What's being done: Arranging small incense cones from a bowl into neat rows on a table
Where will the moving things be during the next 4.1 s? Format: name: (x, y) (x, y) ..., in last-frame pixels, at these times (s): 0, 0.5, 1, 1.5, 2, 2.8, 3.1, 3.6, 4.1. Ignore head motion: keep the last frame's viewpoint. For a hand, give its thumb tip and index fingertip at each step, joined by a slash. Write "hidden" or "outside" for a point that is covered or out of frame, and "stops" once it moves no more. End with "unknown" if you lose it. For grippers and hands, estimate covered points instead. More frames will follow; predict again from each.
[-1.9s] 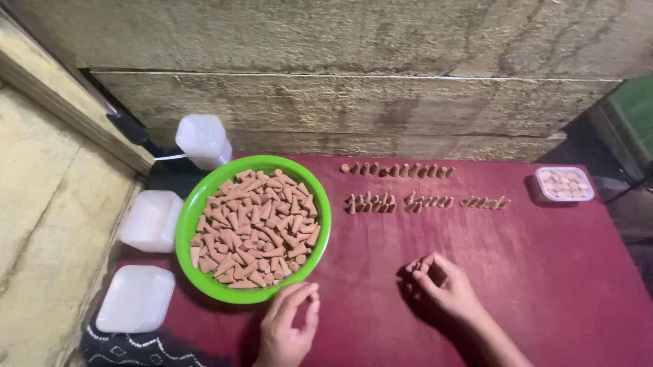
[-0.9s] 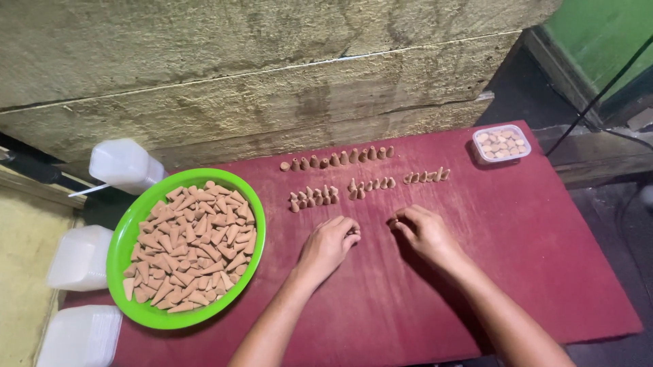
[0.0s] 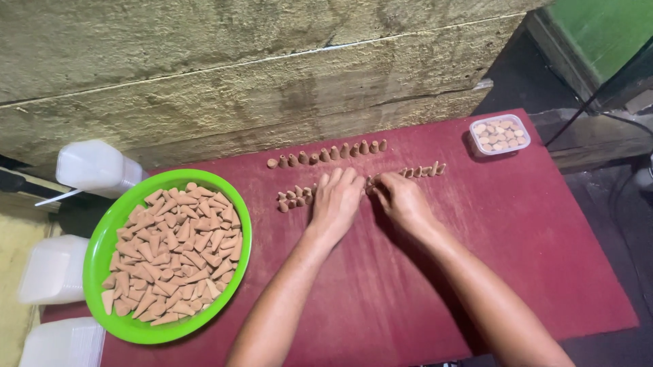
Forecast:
left hand: (362, 193)/(357, 193) (362, 195)/(358, 191) (362, 195)/(359, 190) (349, 210)/(342, 212) (287, 306)/(272, 319) (109, 284)/(104, 274) (94, 279)/(80, 254) (88, 278)/(68, 249) (120, 277)/(109, 249)
right hand: (376, 195)/(374, 187) (375, 195)/(371, 188) (374, 192)/(373, 187) (384, 197)/(386, 195) (343, 225)/(362, 238) (190, 260)/(185, 238) (152, 239)/(146, 212) (156, 304)/(153, 270) (210, 234)/(198, 223)

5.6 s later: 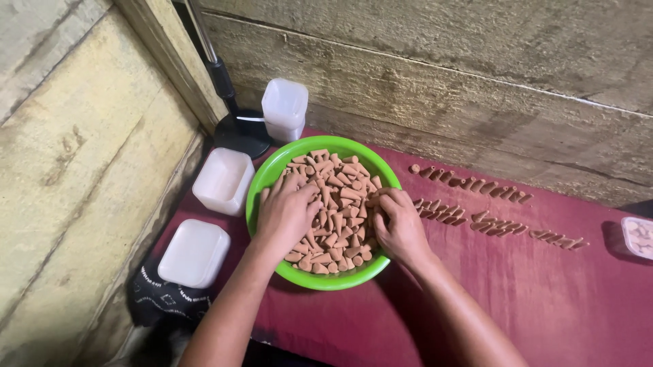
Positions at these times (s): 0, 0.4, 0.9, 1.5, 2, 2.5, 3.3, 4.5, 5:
small brown incense cone: hidden (274, 196) (261, 206) (265, 203) (268, 202) (268, 201) (392, 291) (519, 232) (510, 229)
small brown incense cone: hidden hidden hidden hidden hidden (354, 233) (477, 295) (529, 242) (517, 232)
left hand: (319, 205)/(315, 195) (283, 193)/(281, 187) (257, 203)/(264, 197) (263, 203)/(271, 198) (269, 201)/(272, 196) (273, 202)/(272, 192) (399, 296)/(400, 283) (518, 241)/(524, 235) (510, 236)/(512, 230)
right hand: (375, 211)/(367, 205) (363, 201)/(360, 176) (305, 273)/(294, 222) (346, 187)/(336, 174) (314, 217)/(314, 204) (355, 235)/(355, 228) (480, 300)/(479, 295) (533, 247)/(537, 239) (520, 241)/(521, 234)

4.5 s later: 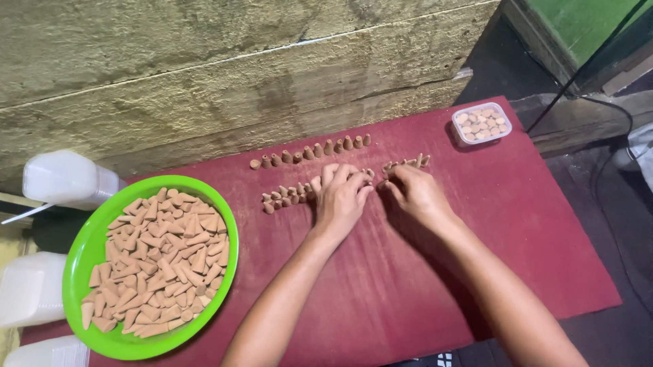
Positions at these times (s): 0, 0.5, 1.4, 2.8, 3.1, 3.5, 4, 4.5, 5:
left hand: (368, 190)/(368, 183) (366, 186)/(363, 181) (366, 190)/(367, 182) (359, 191)/(358, 184) (347, 213)/(341, 216) (286, 287)/(283, 292) (182, 358)/(189, 349) (126, 349)/(104, 331) (102, 340)/(85, 321)
right hand: (387, 187)/(386, 178) (379, 185)/(377, 179) (379, 184)/(381, 180) (391, 190)/(389, 182) (397, 209)/(398, 214) (327, 224)/(330, 229) (204, 254)/(202, 251) (151, 238)/(166, 217) (161, 303)/(153, 286)

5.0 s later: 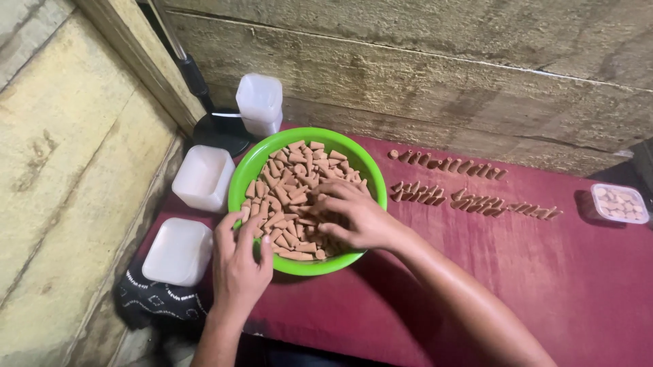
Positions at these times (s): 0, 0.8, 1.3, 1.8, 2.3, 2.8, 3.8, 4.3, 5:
small brown incense cone: hidden hidden hidden hidden hidden (284, 194) (244, 183) stops
left hand: (264, 239)/(260, 217) (338, 235)/(350, 197) (340, 182)/(347, 157) (322, 190)/(328, 181) (332, 230)/(332, 217) (288, 206)/(290, 195) (241, 188)/(240, 177) (251, 189)/(250, 179) (246, 189)/(246, 180)
right hand: (320, 230)/(313, 214) (374, 191)/(375, 159) (374, 191)/(374, 158) (375, 190)/(373, 159) (375, 192)/(374, 159) (344, 195)/(343, 171) (256, 212)/(256, 183) (320, 214)/(321, 202) (305, 196)/(304, 188)

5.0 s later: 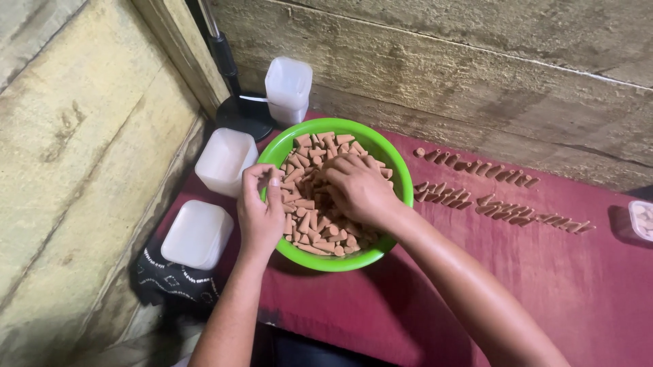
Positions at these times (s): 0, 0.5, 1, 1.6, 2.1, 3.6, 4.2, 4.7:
small brown incense cone: (273, 174) (265, 175) (271, 175) (275, 175) (288, 189) (555, 234) hidden hidden
small brown incense cone: hidden hidden (309, 181) (360, 181) (435, 236) (580, 247) (552, 226) (548, 224)
left hand: (271, 179)/(272, 170) (265, 179)/(264, 169) (267, 179)/(267, 168) (273, 180)/(271, 167) (288, 199)/(287, 182) (547, 240)/(554, 236) (537, 226)/(536, 223) (537, 226)/(535, 221)
right hand: (328, 190)/(328, 183) (300, 204)/(290, 204) (316, 194)/(311, 186) (359, 193)/(353, 173) (430, 246)/(431, 236) (584, 251)/(587, 244) (550, 232)/(556, 229) (549, 231)/(551, 225)

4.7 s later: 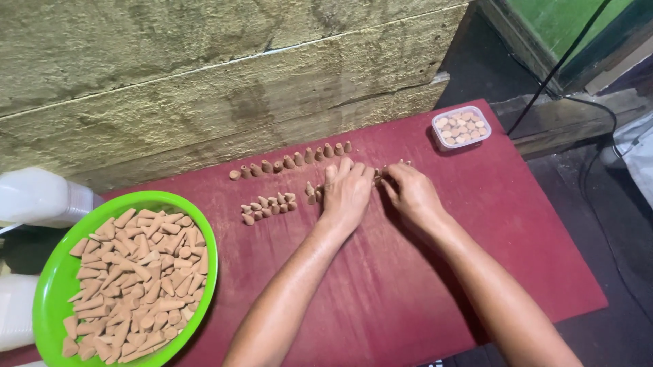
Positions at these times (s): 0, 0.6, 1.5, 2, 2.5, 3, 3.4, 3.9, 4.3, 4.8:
left hand: (372, 185)/(367, 182) (373, 189)/(370, 183) (337, 237)/(323, 242) (234, 350)/(246, 344) outside outside/(83, 360) (159, 350)/(159, 310) (140, 272)/(142, 256) (162, 240)/(163, 234) (189, 326)/(173, 278)
right hand: (384, 183)/(383, 177) (384, 188)/(387, 181) (387, 238)/(396, 245) (312, 274)/(295, 281) (153, 273)/(154, 231) (69, 346)/(54, 337) (183, 336)/(184, 326) (195, 329)/(194, 317) stops

